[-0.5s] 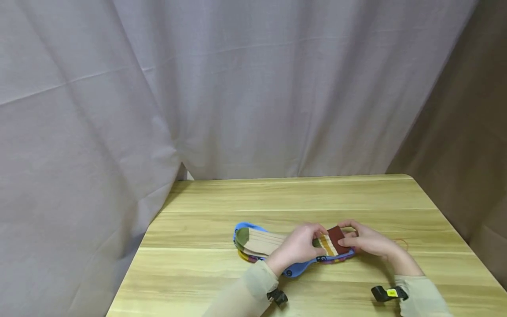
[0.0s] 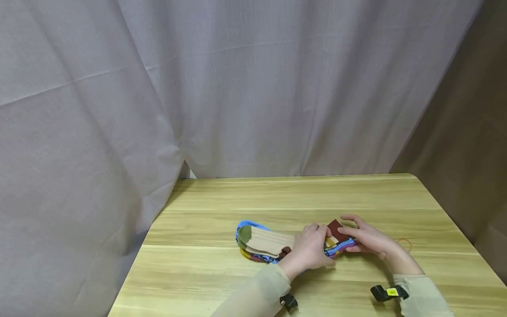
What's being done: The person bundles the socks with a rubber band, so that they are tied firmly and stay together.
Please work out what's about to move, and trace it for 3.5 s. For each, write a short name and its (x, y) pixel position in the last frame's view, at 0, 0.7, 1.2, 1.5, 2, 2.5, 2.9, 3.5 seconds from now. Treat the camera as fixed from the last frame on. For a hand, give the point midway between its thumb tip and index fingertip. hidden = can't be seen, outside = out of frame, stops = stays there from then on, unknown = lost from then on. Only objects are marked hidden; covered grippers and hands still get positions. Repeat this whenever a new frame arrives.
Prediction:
red rubber band: (403, 246) (403, 246) (403, 246) (397, 249) (385, 233) (357, 234) (349, 236) (326, 231)
left hand: (340, 250) (337, 246) (334, 240) stops
right hand: (348, 222) (347, 223) (384, 238) (405, 259) (386, 233) (365, 233) (358, 231) (331, 231)

